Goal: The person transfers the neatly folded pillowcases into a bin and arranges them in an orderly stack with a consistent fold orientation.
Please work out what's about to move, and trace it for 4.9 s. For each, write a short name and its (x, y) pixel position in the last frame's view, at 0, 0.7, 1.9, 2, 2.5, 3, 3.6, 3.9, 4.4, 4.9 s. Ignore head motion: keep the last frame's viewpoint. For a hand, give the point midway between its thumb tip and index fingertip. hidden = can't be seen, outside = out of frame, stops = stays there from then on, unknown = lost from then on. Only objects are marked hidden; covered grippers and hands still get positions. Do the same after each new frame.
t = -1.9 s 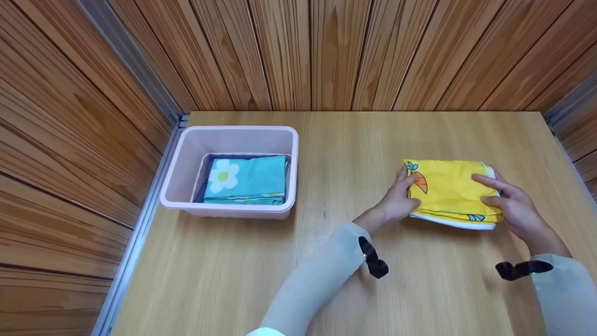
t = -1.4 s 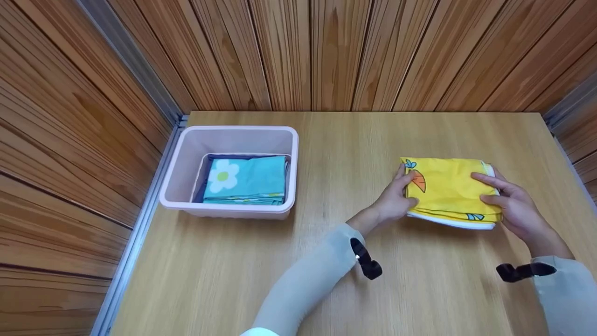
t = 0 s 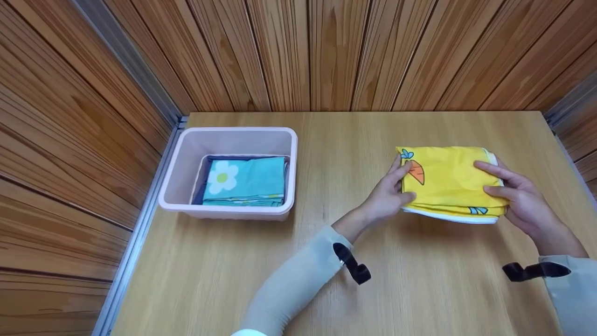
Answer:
folded yellow carrot-print pillowcase: (451, 183) (453, 181) (443, 176) (442, 176) (434, 176) (429, 173) (420, 173) (417, 173) (407, 172) (401, 171)
left hand: (419, 178) (419, 178) (406, 173) (406, 172) (399, 171) (392, 169) (384, 169) (381, 170) (372, 168) (366, 170)
right hand: (483, 174) (487, 172) (479, 168) (478, 167) (471, 166) (466, 165) (457, 164) (452, 164) (442, 162) (435, 163)

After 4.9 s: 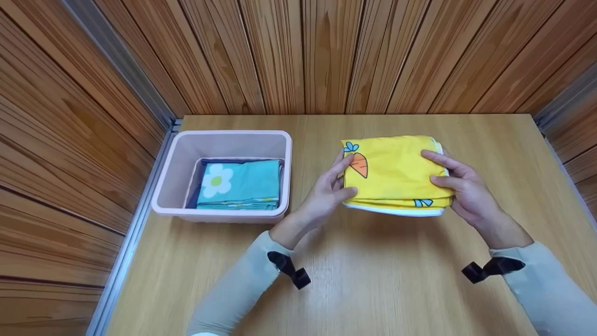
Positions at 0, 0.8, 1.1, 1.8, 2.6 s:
folded yellow carrot-print pillowcase: (395, 174) (380, 170) (374, 169) (360, 167) (339, 165)
left hand: (360, 172) (345, 168) (339, 167) (326, 166) (306, 166)
right hand: (428, 165) (412, 160) (406, 161) (393, 158) (372, 155)

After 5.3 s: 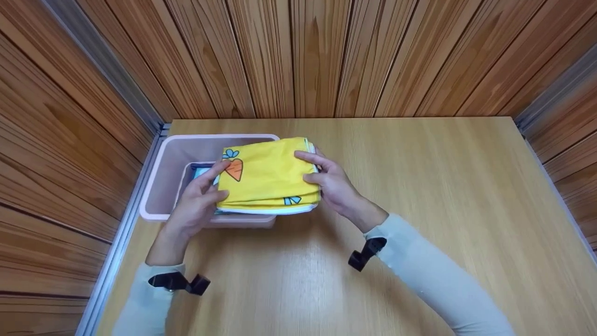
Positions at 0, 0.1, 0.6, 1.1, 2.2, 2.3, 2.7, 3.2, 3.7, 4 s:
folded yellow carrot-print pillowcase: (268, 175) (266, 175) (259, 173) (252, 174) (238, 176) (236, 176) (232, 175) (226, 174) (220, 174) (216, 174)
right hand: (304, 166) (302, 166) (294, 165) (288, 165) (276, 167) (275, 166) (271, 166) (265, 165) (259, 164) (255, 164)

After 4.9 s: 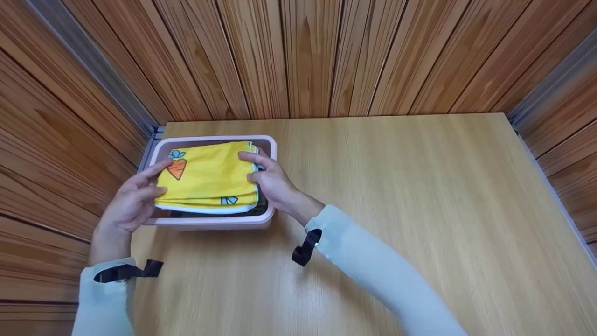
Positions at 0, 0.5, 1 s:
folded yellow carrot-print pillowcase: (208, 176) (216, 189) (216, 189)
left hand: (173, 173) (162, 167) (169, 169)

